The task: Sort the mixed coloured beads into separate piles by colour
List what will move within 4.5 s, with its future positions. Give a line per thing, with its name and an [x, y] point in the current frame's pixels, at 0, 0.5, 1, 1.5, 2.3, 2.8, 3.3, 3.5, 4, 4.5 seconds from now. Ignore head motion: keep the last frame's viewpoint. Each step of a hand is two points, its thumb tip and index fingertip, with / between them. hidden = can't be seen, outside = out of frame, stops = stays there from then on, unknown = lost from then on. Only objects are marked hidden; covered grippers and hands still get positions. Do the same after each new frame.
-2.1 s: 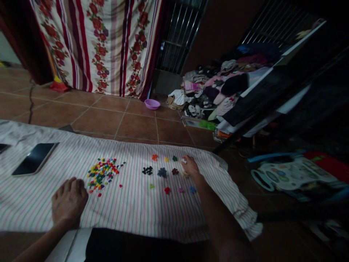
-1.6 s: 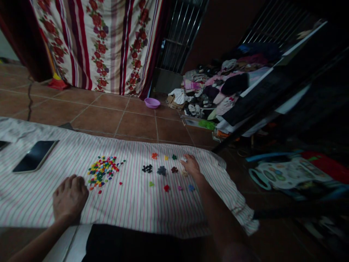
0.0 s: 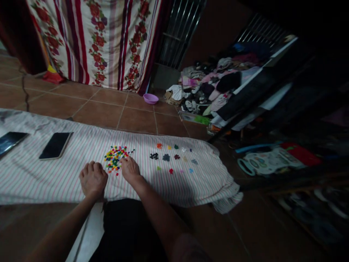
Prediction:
purple bead: hidden hidden hidden [125, 157] [134, 160] [138, 164] [182, 156] [194, 154] [192, 150] [192, 150]
right hand: [123, 165]/[119, 162] [119, 168]/[117, 166] [123, 166]/[120, 163] [129, 162]/[124, 159] [136, 163]/[132, 159] [139, 168]/[137, 164] [183, 158]/[182, 154] [195, 156]/[193, 153] [194, 152]/[192, 150] [195, 151]/[192, 148]

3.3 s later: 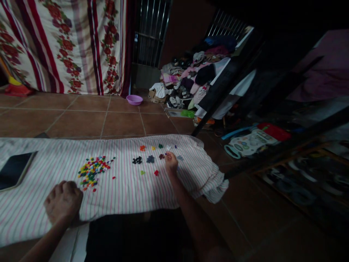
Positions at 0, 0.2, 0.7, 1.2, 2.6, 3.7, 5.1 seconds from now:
red bead: [114, 178] [114, 178] [114, 178] [114, 178] [111, 179] [153, 172] hidden
purple bead: [166, 154] [178, 149] [177, 146] stops
right hand: [166, 156]/[165, 153] [179, 152]/[177, 149] [179, 148]/[176, 146] [179, 147]/[176, 144] [113, 182]/[109, 181] [154, 174]/[151, 172] [151, 174]/[147, 169]

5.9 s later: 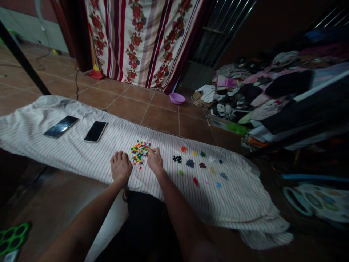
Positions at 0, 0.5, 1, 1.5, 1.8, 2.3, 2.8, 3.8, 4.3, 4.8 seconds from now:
beige bead: hidden hidden hidden [149, 159] [150, 160] [154, 172] [199, 175] [214, 170] [213, 171] hidden
right hand: [150, 155]/[147, 149] [150, 163]/[145, 157] [149, 162]/[147, 159] [149, 163]/[147, 161] [150, 163]/[148, 162] [154, 175]/[153, 171] [201, 177]/[198, 175] [217, 176]/[214, 170] [217, 176]/[214, 169] [213, 168]/[213, 164]

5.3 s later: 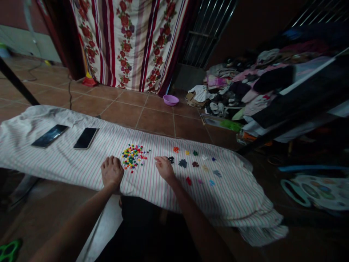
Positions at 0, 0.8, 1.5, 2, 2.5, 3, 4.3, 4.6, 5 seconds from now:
dark green bead: hidden hidden hidden hidden hidden [140, 163] [162, 167] [187, 158] [199, 153]
right hand: [158, 163]/[153, 159] [134, 165]/[128, 157] [138, 167]/[135, 160] [143, 167]/[137, 165] [143, 167]/[138, 165] [142, 166]/[139, 165] [164, 170]/[161, 167] [187, 161]/[185, 157] [200, 155]/[197, 152]

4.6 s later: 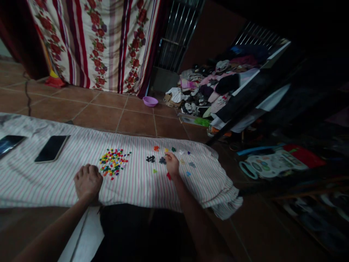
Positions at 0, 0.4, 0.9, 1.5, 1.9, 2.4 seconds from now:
dark green bead: [166, 154] [177, 149] [174, 149] hidden hidden hidden
right hand: [166, 157]/[164, 154] [177, 150]/[175, 148] [176, 151]/[172, 148] [165, 146]/[161, 144] [126, 165]/[123, 164] [123, 170]/[121, 167]

